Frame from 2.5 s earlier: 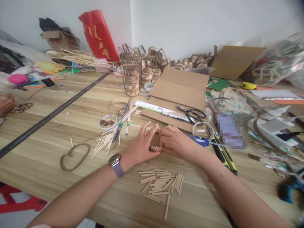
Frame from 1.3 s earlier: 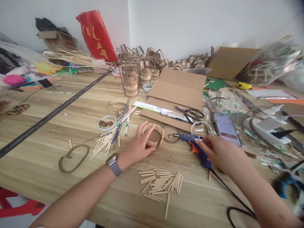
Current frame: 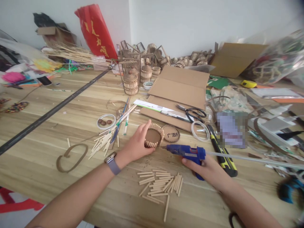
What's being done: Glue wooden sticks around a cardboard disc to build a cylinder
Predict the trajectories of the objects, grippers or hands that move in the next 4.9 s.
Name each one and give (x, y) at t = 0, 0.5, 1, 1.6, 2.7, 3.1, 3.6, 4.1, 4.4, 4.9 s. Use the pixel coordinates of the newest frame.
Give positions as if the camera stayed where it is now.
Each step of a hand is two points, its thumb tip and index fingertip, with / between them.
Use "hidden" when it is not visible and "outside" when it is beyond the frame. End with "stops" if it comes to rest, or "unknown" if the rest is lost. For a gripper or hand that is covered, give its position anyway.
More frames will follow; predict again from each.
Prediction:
blue hot glue gun: (190, 154) (184, 156) (182, 156) (182, 156) (183, 156) (204, 142) (195, 140) (196, 143) stops
right hand: (181, 159)/(179, 158) (176, 160)/(174, 158) (175, 159)/(174, 158) (175, 159)/(175, 158) (175, 159)/(175, 158) (194, 144)/(191, 147) (190, 150)/(192, 155) (155, 169)/(152, 174) (155, 166)/(152, 169) (161, 160)/(156, 162)

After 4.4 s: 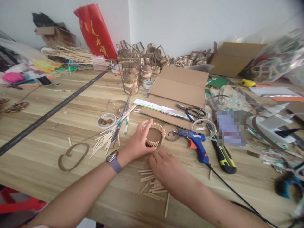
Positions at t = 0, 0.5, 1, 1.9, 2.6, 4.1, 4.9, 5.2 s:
blue hot glue gun: (195, 141) (195, 141) (195, 141) (195, 141) (195, 141) (198, 141) (201, 135) (196, 147)
right hand: (156, 164)/(153, 167) (162, 158)/(156, 160) (164, 140)/(162, 143) (161, 141)/(160, 143) (160, 141)/(159, 143) (186, 133)/(190, 139) (196, 145)/(202, 149) (187, 153)/(185, 155)

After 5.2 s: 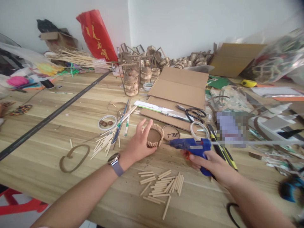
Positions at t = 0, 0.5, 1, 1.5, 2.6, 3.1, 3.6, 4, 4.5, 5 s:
blue hot glue gun: (196, 149) (184, 156) (182, 157) (181, 157) (181, 157) (181, 157) (181, 158) (204, 147) (193, 140) (194, 139)
right hand: (187, 154)/(186, 157) (177, 160)/(177, 158) (174, 160)/(176, 161) (174, 160)/(178, 163) (174, 160)/(180, 165) (174, 160)/(180, 165) (175, 160)/(180, 164) (191, 149)/(191, 148) (196, 145)/(196, 148) (168, 176)/(164, 180)

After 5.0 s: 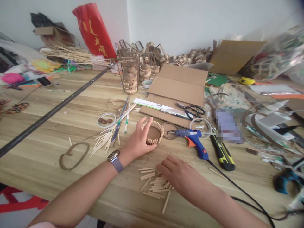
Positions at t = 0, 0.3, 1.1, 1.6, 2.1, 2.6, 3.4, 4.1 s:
right hand: (167, 172)/(163, 176) (165, 164)/(164, 169) (169, 136)/(160, 137) (160, 135)/(146, 127) (160, 137)/(147, 126) (158, 138)/(149, 126) (160, 138)/(150, 128) (160, 137)/(150, 131)

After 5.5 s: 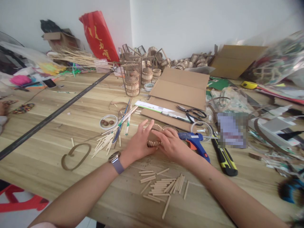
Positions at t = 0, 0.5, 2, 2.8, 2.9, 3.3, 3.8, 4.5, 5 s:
right hand: (159, 141)/(150, 132) (159, 142)/(150, 132) (160, 143)/(151, 135) (161, 143)/(150, 132) (161, 142)/(150, 133) (160, 142)/(150, 136) (160, 143)/(151, 137) (160, 144)/(152, 138) (165, 140)/(156, 128)

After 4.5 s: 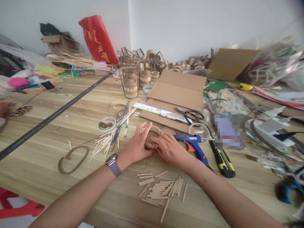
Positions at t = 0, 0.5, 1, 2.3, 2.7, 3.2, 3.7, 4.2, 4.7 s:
cylinder of wooden sticks on a cardboard disc: (153, 137) (152, 137) (150, 135) (154, 114) stops
blue hot glue gun: (192, 142) (192, 142) (194, 145) (190, 142) (196, 138) (196, 136) (205, 133) (201, 135) (204, 134)
pile of short wooden sticks: (161, 189) (161, 189) (161, 189) (161, 189) (171, 191) (181, 184) (173, 173) (172, 168) (170, 175)
left hand: (152, 149)/(151, 122) (153, 149)/(149, 121) (152, 146)/(142, 117) (155, 124)/(152, 106) outside/(178, 182) (183, 198)/(195, 185) outside/(221, 187) (187, 201)/(188, 174) (119, 149)/(116, 144)
right hand: (158, 146)/(150, 140) (163, 141)/(154, 130) (195, 136)/(191, 139) (192, 147)/(197, 154) (196, 143)/(203, 150) (196, 143)/(206, 149) (203, 140)/(208, 142) (200, 142)/(206, 144) (200, 141)/(203, 141)

